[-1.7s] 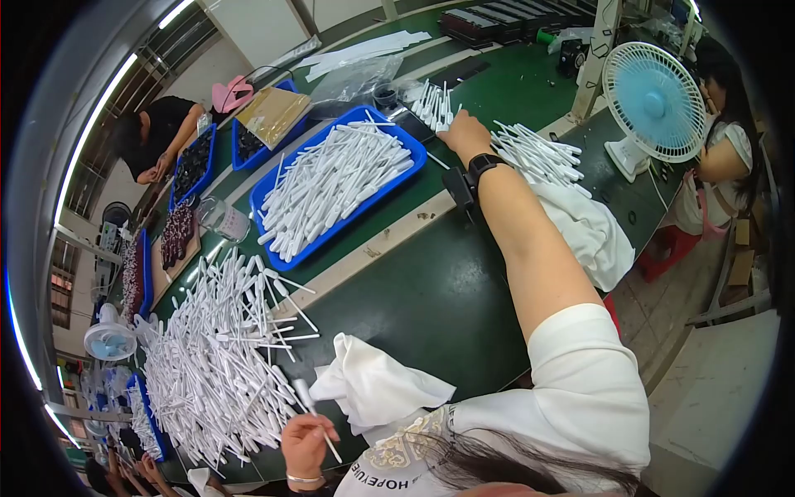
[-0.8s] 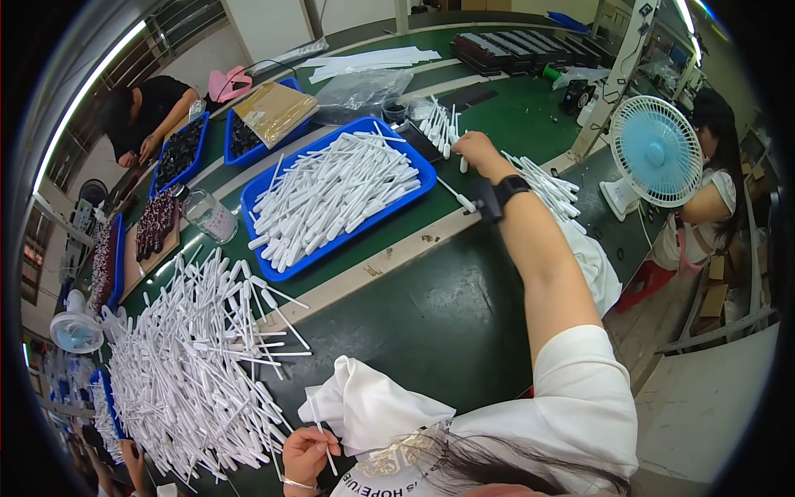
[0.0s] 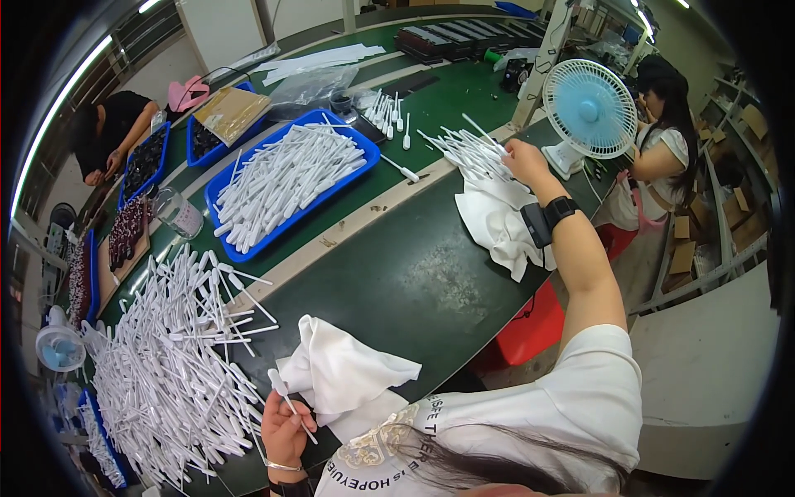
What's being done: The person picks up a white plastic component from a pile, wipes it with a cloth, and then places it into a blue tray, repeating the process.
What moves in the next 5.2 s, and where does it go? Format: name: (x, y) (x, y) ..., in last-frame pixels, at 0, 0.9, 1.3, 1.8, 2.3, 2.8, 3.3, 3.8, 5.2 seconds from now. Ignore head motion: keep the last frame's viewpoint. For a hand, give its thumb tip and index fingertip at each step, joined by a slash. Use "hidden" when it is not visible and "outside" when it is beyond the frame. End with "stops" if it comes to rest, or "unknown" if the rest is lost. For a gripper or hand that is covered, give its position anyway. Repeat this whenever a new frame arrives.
white wiping cloth: (342, 373) (342, 375) (343, 339) (332, 362) (334, 377) (326, 355) (323, 370) (337, 368) (326, 368)
white plastic stick component: (291, 404) (264, 395) (283, 340) (294, 314) (277, 322) (296, 340) (307, 321) stops
left hand: (296, 413)/(286, 391) (272, 410)/(262, 382) (292, 358)/(287, 338) (306, 351)/(303, 341) (287, 351)/(289, 349) (303, 366)/(309, 366) (312, 365)/(311, 361) (325, 367)/(324, 359) (312, 357)/(322, 350)
right hand: (503, 160)/(507, 152) (321, 352)/(319, 314) (325, 283)/(328, 283) (311, 325)/(307, 321) (320, 350)/(317, 344) (312, 312)/(303, 321) (307, 352)/(303, 348) (311, 356)/(308, 344) (303, 340)/(299, 358)

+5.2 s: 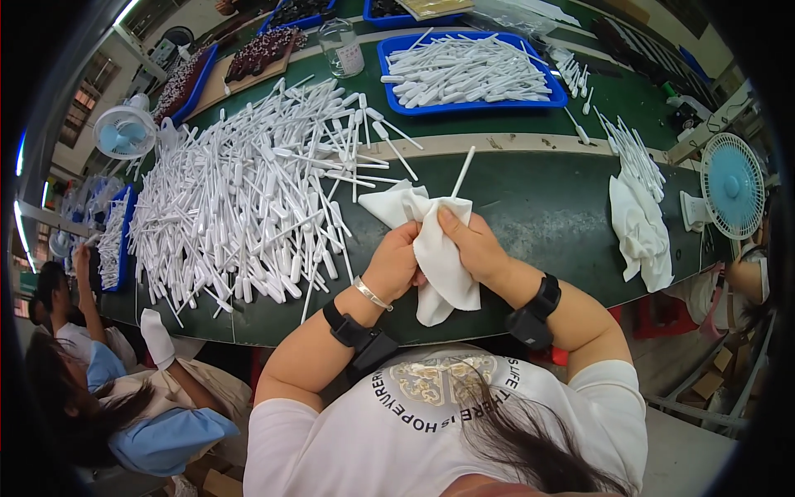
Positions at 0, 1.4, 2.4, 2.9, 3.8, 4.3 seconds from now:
white wiping cloth: (437, 252) (428, 258) (444, 269) (434, 281) stops
white plastic stick component: (455, 193) (381, 223) (429, 144) (440, 54) hidden hidden
left hand: (430, 233)/(442, 234) (368, 204)/(374, 216) (431, 175)/(429, 176) (440, 74)/(449, 60) (276, 135)/(284, 127) (272, 160)/(277, 150)
right hand: (443, 209)/(423, 226) (420, 257)/(419, 242) (437, 205)/(420, 218) (415, 233)/(403, 245) (423, 233)/(410, 239) (425, 230)/(411, 237)

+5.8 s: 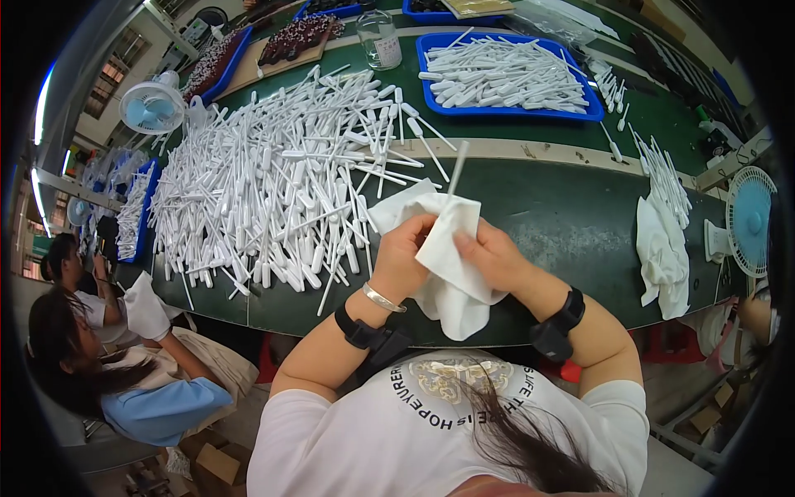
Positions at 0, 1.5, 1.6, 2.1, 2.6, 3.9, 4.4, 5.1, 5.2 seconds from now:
white wiping cloth: (447, 255) (447, 252) (443, 255) (442, 251) (448, 288) (454, 295) (461, 294) (458, 303) (458, 306)
white plastic stick component: (453, 184) (480, 187) (484, 189) (473, 194) (412, 228) (405, 228) (397, 227) (419, 245) (423, 230)
left hand: (446, 240)/(445, 227) (443, 231)/(452, 217) (446, 237)/(449, 216) (453, 267)/(463, 236) (425, 232)/(437, 232) (407, 216)/(411, 231) (389, 205)/(391, 224) (428, 246)/(430, 241) (436, 239)/(437, 232)
right hand: (458, 232)/(447, 227) (470, 216)/(451, 214) (465, 225)/(451, 219) (460, 238)/(459, 215) (443, 270)/(445, 246) (450, 257)/(450, 243) (458, 250)/(458, 233) (442, 254)/(435, 241) (441, 250)/(430, 247)

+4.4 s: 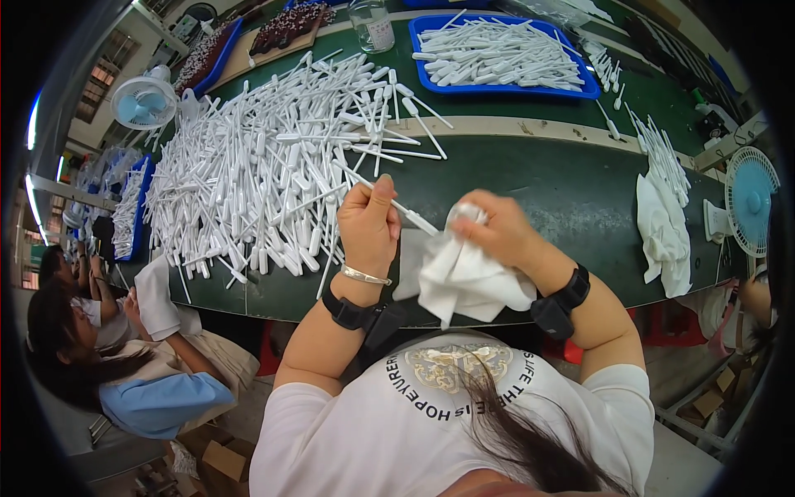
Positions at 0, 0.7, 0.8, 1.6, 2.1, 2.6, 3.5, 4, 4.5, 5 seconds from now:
white wiping cloth: (462, 271) (460, 281) (460, 284) (455, 266) (451, 260) (453, 263) (470, 235) (454, 237) (477, 231) (483, 226)
white plastic stick component: (395, 204) (418, 221) (421, 206) (456, 25) hidden hidden hidden hidden hidden hidden
white plastic stick component: hidden hidden hidden hidden hidden (298, 204) (350, 216) (409, 170) (390, 184) (423, 176)
left hand: (386, 181)/(389, 201) (428, 221)/(429, 216) (435, 215)/(436, 207) (448, 43)/(458, 36) (364, 118)/(365, 118) (272, 215)/(270, 208) (349, 237)/(368, 225) (415, 201)/(427, 204) (394, 223)/(404, 223) (428, 203)/(440, 203)
right hand: (458, 226)/(458, 209) (442, 230)/(434, 219) (440, 227)/(429, 225) (443, 237)/(429, 214) (450, 237)/(434, 212) (452, 237)/(436, 210) (485, 216)/(456, 188) (462, 225)/(467, 174) (503, 174)/(479, 165) (521, 169)/(489, 159)

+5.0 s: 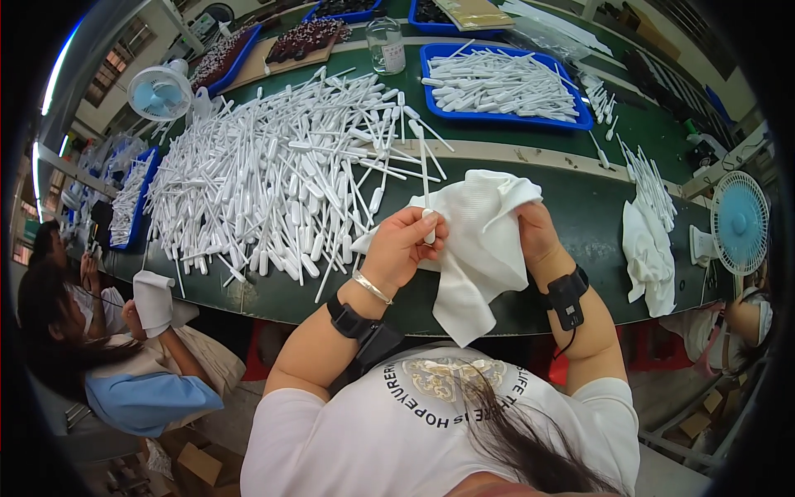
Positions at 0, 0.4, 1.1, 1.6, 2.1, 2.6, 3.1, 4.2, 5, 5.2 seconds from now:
white wiping cloth: (478, 242) (448, 273) (440, 264) (465, 235) (440, 254) (444, 271) (453, 278) (462, 292) (456, 287) (458, 279)
white plastic stick component: (426, 193) (466, 202) (473, 203) (474, 196) (474, 189) (411, 204) (420, 227) (414, 230) (431, 218) (450, 154)
left hand: (428, 217)/(440, 219) (449, 239)/(451, 236) (452, 256)/(457, 234) (446, 257)/(456, 243) (428, 238)/(438, 213) (366, 201)/(379, 200) (429, 234)/(436, 236) (427, 234)/(435, 231) (450, 232)/(453, 228) (459, 151)/(462, 159)
right hand: (516, 191)/(487, 182) (469, 218)/(454, 220) (457, 230)/(446, 218) (513, 185)/(493, 177) (453, 233)/(448, 221) (445, 243)/(452, 230) (455, 244)/(450, 232) (457, 220)/(450, 238) (462, 210)/(451, 225) (465, 212)/(459, 221)

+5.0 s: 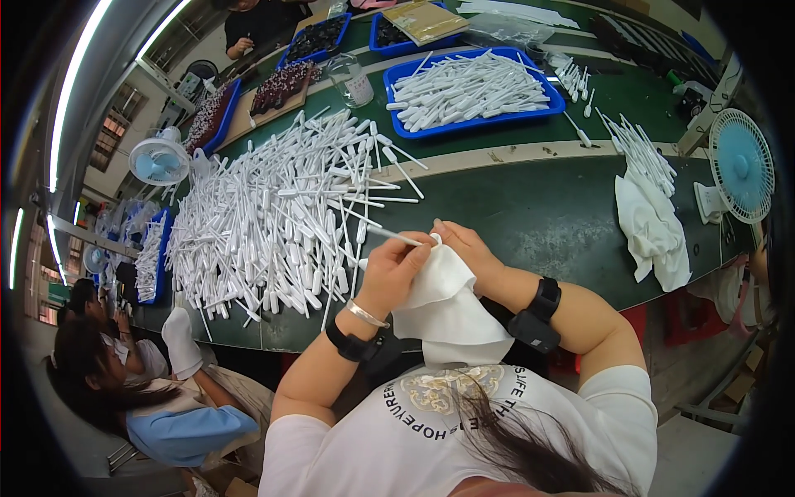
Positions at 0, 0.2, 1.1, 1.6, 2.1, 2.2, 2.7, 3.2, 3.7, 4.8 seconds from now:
white wiping cloth: (445, 301) (445, 293) (439, 298) (441, 296) (452, 291) (450, 291) (452, 287) (439, 278) (451, 264) (435, 260)
white plastic stick component: (407, 240) (405, 179) hidden hidden hidden hidden hidden hidden hidden hidden
white plastic stick component: hidden hidden hidden hidden (362, 207) (358, 200) (362, 234) (388, 236) (374, 236) (334, 215)
left hand: (425, 251)/(428, 246) (411, 175)/(419, 180) (376, 81)/(381, 73) (325, 290)/(326, 283) (365, 230)/(362, 217) (360, 230)/(356, 214) (336, 271)/(338, 251) (384, 265)/(390, 249) (379, 244)/(385, 227) (346, 230)/(349, 219)
right hand: (437, 226)/(432, 242) (439, 228)/(438, 236) (419, 271)/(424, 271) (452, 293)/(447, 274) (465, 274)/(452, 265) (462, 275)/(447, 265) (461, 262)/(450, 254) (461, 239)/(448, 226) (503, 194)/(494, 180) (470, 248)/(467, 233)

